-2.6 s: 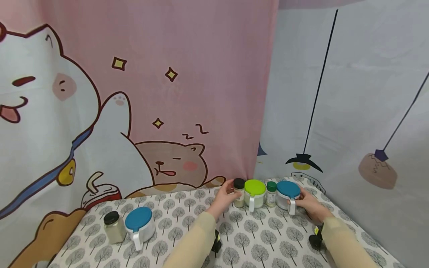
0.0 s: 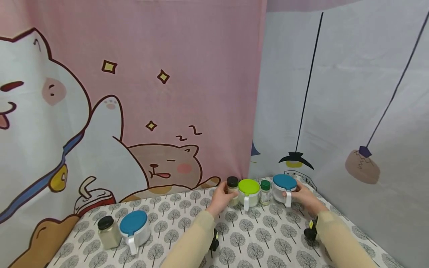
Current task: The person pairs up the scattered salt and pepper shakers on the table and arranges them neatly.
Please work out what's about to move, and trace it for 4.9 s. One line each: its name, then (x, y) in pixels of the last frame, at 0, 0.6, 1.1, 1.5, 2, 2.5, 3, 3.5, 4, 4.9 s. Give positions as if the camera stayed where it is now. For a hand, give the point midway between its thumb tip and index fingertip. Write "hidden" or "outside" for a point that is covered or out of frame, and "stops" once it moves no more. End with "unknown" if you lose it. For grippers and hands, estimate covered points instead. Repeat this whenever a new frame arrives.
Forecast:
white seasoning pot with blue lid: (284, 188) (286, 181) (286, 177) (285, 173) (282, 171) (280, 169) (275, 167) (270, 167) (264, 167) (256, 169)
right hand: (291, 186) (292, 179) (292, 176) (291, 174) (289, 170) (286, 167) (282, 166) (277, 164) (271, 165) (262, 166)

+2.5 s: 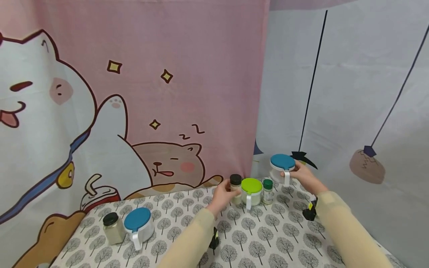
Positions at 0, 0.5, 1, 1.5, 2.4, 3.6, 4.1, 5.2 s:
round shaker with black cap: (235, 188) (233, 187) (233, 187) (232, 186) (229, 186) (220, 186) (217, 185) (207, 191)
white seasoning pot with blue lid: (282, 168) (278, 167) (273, 166) (266, 166) (258, 168) (242, 175) (237, 179) (227, 188)
left hand: (243, 187) (241, 186) (242, 186) (240, 185) (236, 185) (228, 184) (225, 184) (215, 189)
right hand: (289, 166) (284, 165) (279, 164) (273, 164) (264, 165) (248, 172) (243, 176) (232, 185)

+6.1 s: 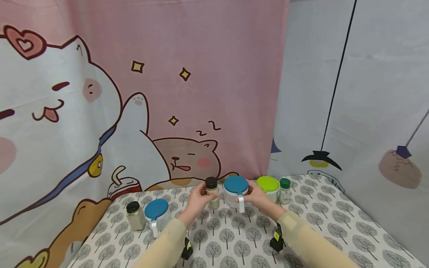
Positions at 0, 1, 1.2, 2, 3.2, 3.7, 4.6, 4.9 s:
round shaker with black cap: (212, 192) (202, 197) (200, 198) (191, 202) (185, 205) stops
white seasoning pot with blue lid: (236, 192) (229, 197) (227, 198) (220, 201) (213, 204) (210, 207) (207, 209) (207, 209)
left hand: (220, 190) (210, 194) (208, 195) (199, 200) (192, 203) stops
right hand: (241, 190) (233, 194) (231, 194) (225, 198) (218, 201) (215, 204) (213, 206) (213, 207)

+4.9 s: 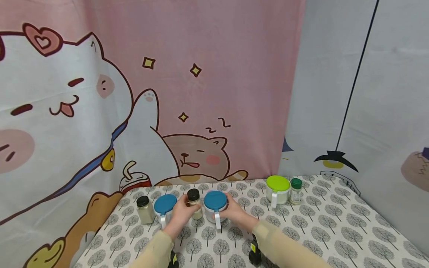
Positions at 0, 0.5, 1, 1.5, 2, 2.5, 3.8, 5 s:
left hand: (201, 202) (199, 192) (203, 178) (234, 163) (264, 172) (292, 187) (300, 200) (303, 202)
right hand: (222, 205) (226, 204) (238, 192) (251, 175) (287, 161) (309, 170) (305, 189) (304, 193)

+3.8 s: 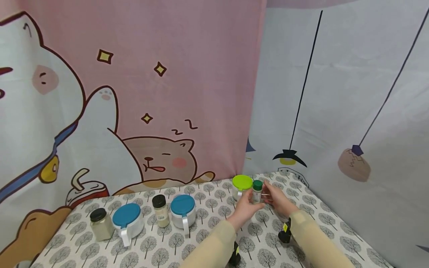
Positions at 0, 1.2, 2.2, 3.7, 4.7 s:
small shaker with green cap: (257, 191) (257, 195) (255, 202) stops
left hand: (264, 196) (266, 198) (265, 203) (262, 206) (263, 206)
right hand: (267, 185) (267, 189) (260, 187) (247, 185) (251, 183)

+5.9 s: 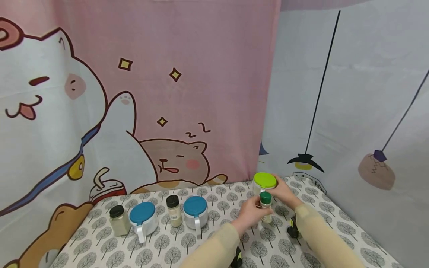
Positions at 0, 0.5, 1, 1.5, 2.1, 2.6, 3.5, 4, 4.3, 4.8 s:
small shaker with green cap: (265, 206) (262, 204) (256, 201) (253, 201) (251, 201) (249, 200) (244, 202) (242, 202) (241, 203) (238, 204)
left hand: (276, 208) (273, 206) (266, 202) (263, 202) (261, 202) (259, 202) (253, 203) (251, 203) (250, 204) (248, 205)

